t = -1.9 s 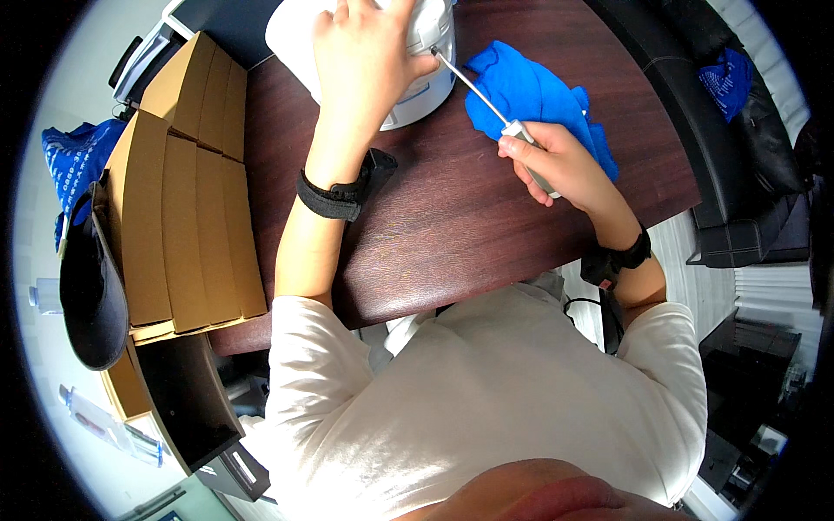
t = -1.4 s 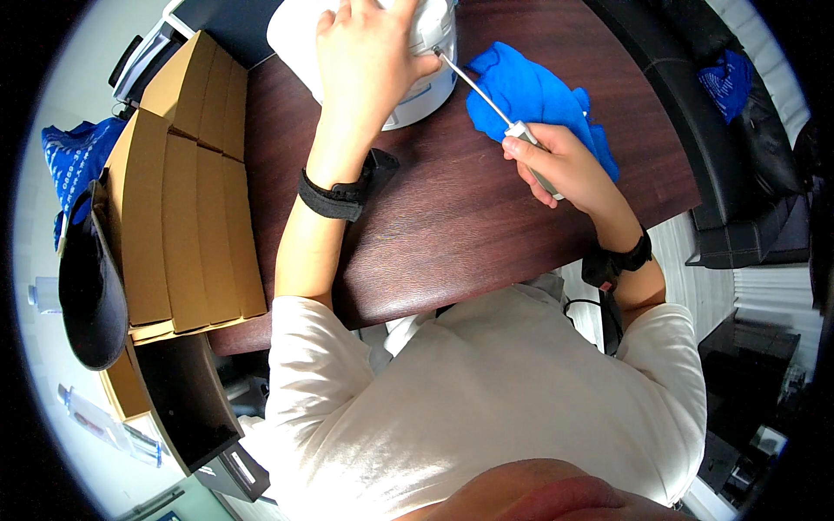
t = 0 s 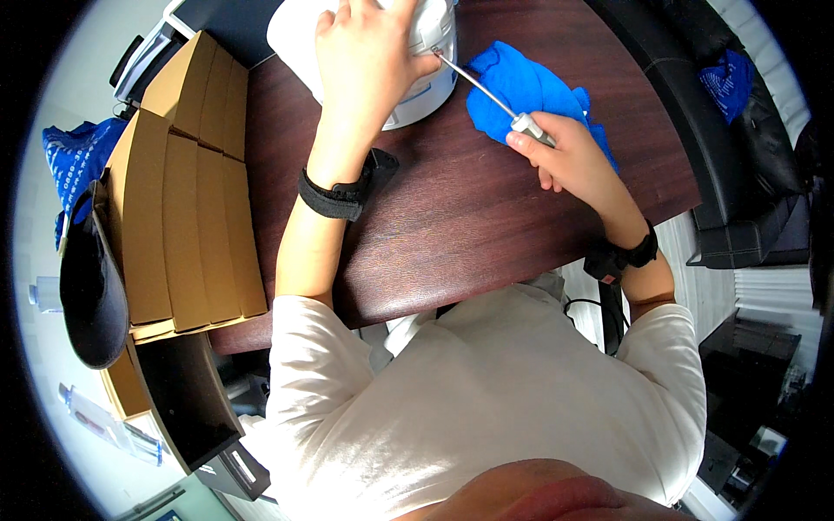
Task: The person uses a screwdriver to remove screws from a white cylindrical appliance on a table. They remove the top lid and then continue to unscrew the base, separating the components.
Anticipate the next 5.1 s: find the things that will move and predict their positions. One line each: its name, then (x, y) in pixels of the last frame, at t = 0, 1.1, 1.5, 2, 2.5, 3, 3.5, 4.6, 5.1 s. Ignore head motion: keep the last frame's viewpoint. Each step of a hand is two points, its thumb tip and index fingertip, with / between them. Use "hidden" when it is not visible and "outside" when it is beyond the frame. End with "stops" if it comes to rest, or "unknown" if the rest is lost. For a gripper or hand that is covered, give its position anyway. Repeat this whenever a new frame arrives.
grey-handled screwdriver: (520, 122) (518, 125) (537, 100) (576, 98) (608, 76) (607, 82) (611, 88) (435, 121) (435, 121)
tiny silver screw: hidden hidden hidden (522, 27) (571, 35) (578, 39) (561, 47) stops
right hand: (510, 137)/(519, 148) (506, 136)/(518, 156) (530, 114)/(546, 100) (563, 113)/(572, 124) (600, 80)/(612, 99) (598, 82)/(609, 105) (604, 87)/(613, 109) (412, 74)/(467, 22) (408, 75)/(460, 32)

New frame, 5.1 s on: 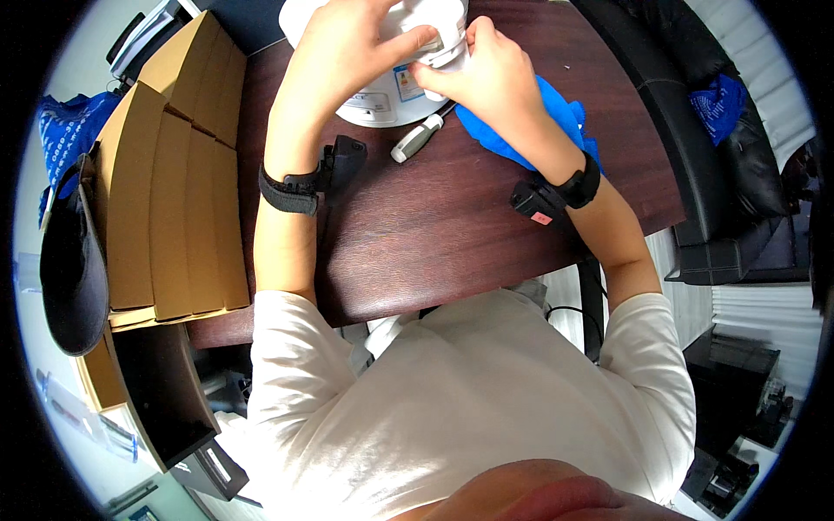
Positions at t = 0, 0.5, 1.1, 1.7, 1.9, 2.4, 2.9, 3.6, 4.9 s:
small white plastic hinge cover: (446, 52) (452, 45) (621, 89) (589, 66) (584, 64) (553, 61) (561, 51) stops
left hand: (431, 33)/outside (431, 30)/outside (435, 32)/outside (430, 35)/outside (431, 35)/outside (432, 35)/outside (433, 34)/outside (430, 35)/outside (405, 12)/outside
right hand: (414, 74)/(469, 37) (413, 68)/(468, 25) (633, 68)/(611, 72) (596, 52)/(600, 60) (585, 54)/(588, 53) (545, 67)/(538, 57) (547, 51)/(545, 49) (557, 46)/(558, 43) (450, 119)/(465, 106)

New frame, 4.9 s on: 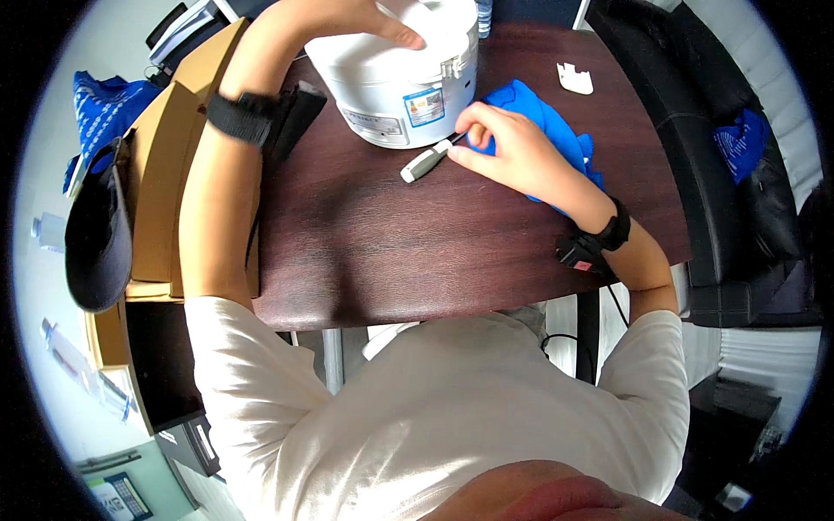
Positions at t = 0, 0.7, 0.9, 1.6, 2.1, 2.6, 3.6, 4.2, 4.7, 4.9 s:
grey-handled screwdriver: (444, 147) (449, 156) (456, 151) (503, 201) (580, 111) (513, 66) (543, 149) (538, 156) (530, 171) (517, 170)
white rice cooker body: (401, 85) (388, 95) (381, 94) (373, 125) (377, 136) (375, 136) (371, 129) (397, 129) (377, 135) (366, 148)
round white cooker lid: (391, 33) (377, 39) (364, 42) (343, 74) (355, 82) (353, 84) (322, 73) (350, 82) (323, 97) (305, 113)
left hand: (415, 45)/outside (439, 38)/(390, 13) (412, 28)/(368, 3) (384, 61)/(352, 41) (341, 25)/(313, 46) (347, 5)/(329, 50) (313, 52)/(303, 9) (372, 63)/(344, 41) (370, 74)/(324, 81) (306, 91)/(278, 105)
right hand: (453, 147)/(470, 135) (419, 186)/(462, 178) (418, 180)/(460, 175) (523, 208)/(533, 218) (599, 146)/(580, 156) (498, 91)/(488, 94) (547, 162)/(548, 171) (542, 172)/(555, 182) (537, 188)/(544, 191) (523, 186)/(531, 194)

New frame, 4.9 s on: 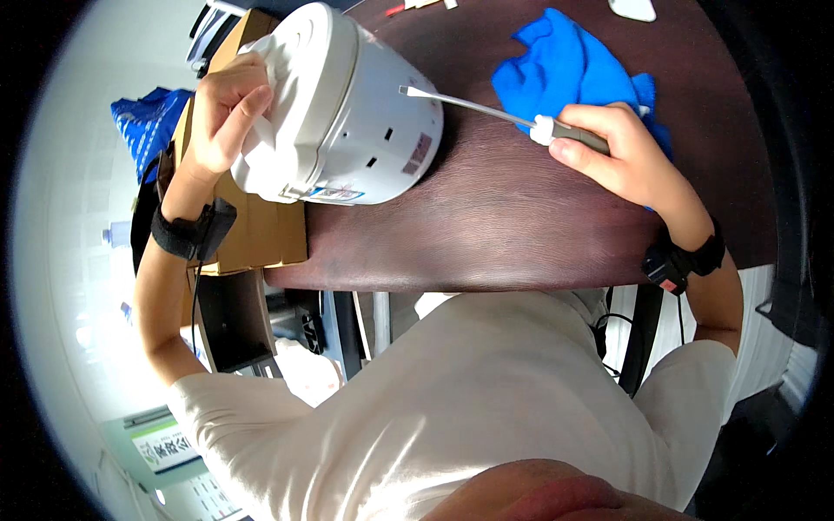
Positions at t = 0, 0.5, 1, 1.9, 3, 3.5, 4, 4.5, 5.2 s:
grey-handled screwdriver: (541, 129) (500, 142) (502, 160) (468, 155) (515, 94) outside outside outside outside
white rice cooker body: (358, 124) (356, 137) (357, 136) (358, 137) (317, 146) (317, 146) (317, 146) (317, 146) (309, 146)
round white cooker lid: (294, 102) (307, 119) (308, 117) (305, 117) (259, 87) (253, 69) outside (327, 17) (465, 1)
left hand: (265, 95)/(253, 111) (270, 114)/(253, 132) (273, 113)/(255, 128) (260, 129)/(252, 136) (208, 100)/(213, 111) (188, 74)/(191, 93) outside (195, 5)/outside (364, 165)/(326, 104)
right hand: (547, 151)/(566, 158) (508, 153)/(527, 173) (504, 171)/(530, 204) (459, 168)/(486, 191) (488, 100)/(586, 147) outside/(566, 44) outside outside outside

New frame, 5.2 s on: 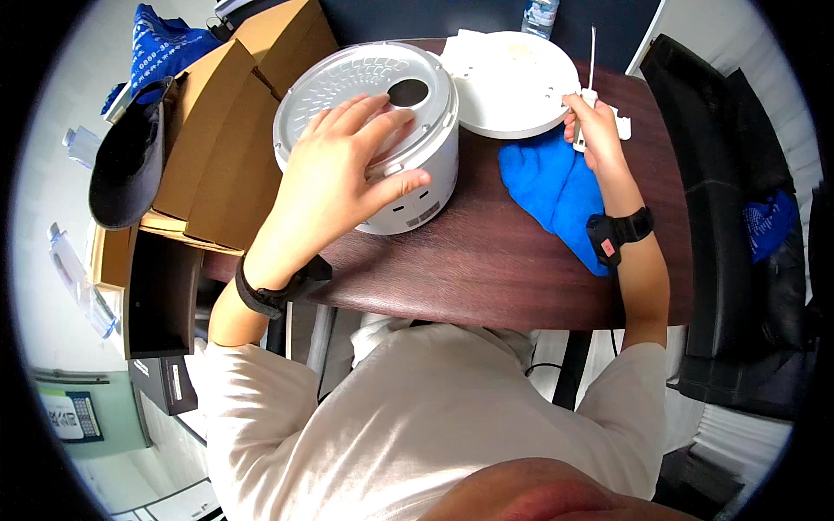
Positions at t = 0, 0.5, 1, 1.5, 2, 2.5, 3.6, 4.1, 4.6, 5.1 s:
grey-handled screwdriver: (589, 96) (574, 109) (560, 119) (551, 114) (532, 76) (494, 79) (432, 13) (445, 26) (445, 25) (429, 17)
white rice cooker body: (378, 141) (359, 134) (349, 133) (345, 136) (338, 140) (329, 146) stops
round white cooker lid: (511, 85) (490, 101) stops
left hand: (415, 178)/(407, 114) (344, 183)/(354, 120) (360, 168)/(355, 112) (358, 163)/(353, 117) (353, 163)/(347, 125) (312, 146)/(329, 132) (357, 179)/(332, 135) stops
right hand: (563, 95)/(564, 104) (549, 111)/(552, 121) (554, 127)/(558, 116) (562, 127)/(552, 102) (554, 89)/(535, 57) (514, 88)/(498, 55) (460, 46)/(450, 19) (453, 39)/(444, 15) (466, 51)/(455, 23) (443, 43)/(435, 20)

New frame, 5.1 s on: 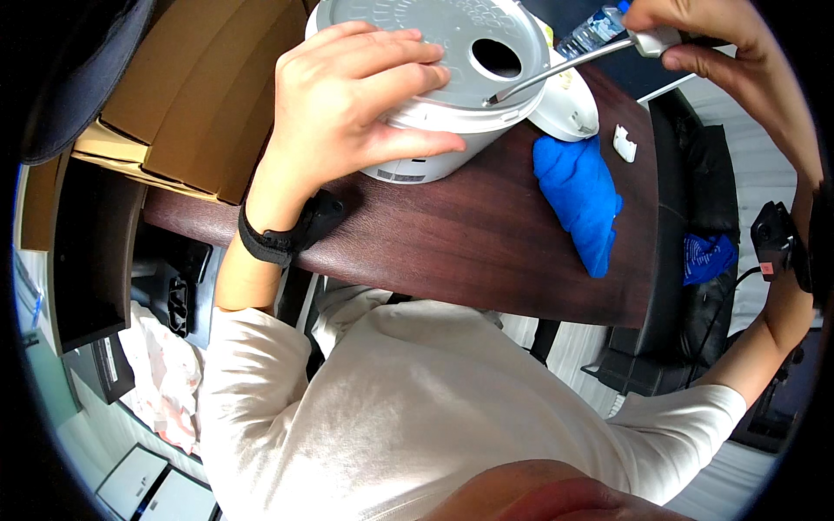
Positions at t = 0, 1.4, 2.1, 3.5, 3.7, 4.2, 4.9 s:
grey-handled screwdriver: (646, 39) (631, 19) (653, 42) (505, 61) (547, 90) (558, 137) (583, 146)
white rice cooker body: (431, 86) (430, 86) (435, 80) (430, 18) (442, 16) (474, 24) (486, 50)
left hand: (444, 131)/(432, 78) (443, 131)/(432, 76) (434, 106)/(440, 61) outside outside outside (473, 47)/(563, 23)
right hand: (655, 77)/(637, 38) (631, 56)/(606, 20) (652, 41)/(646, 33) (496, 53)/(480, 61) (546, 93)/(529, 90) (550, 151)/(547, 126) (576, 160)/(581, 135)

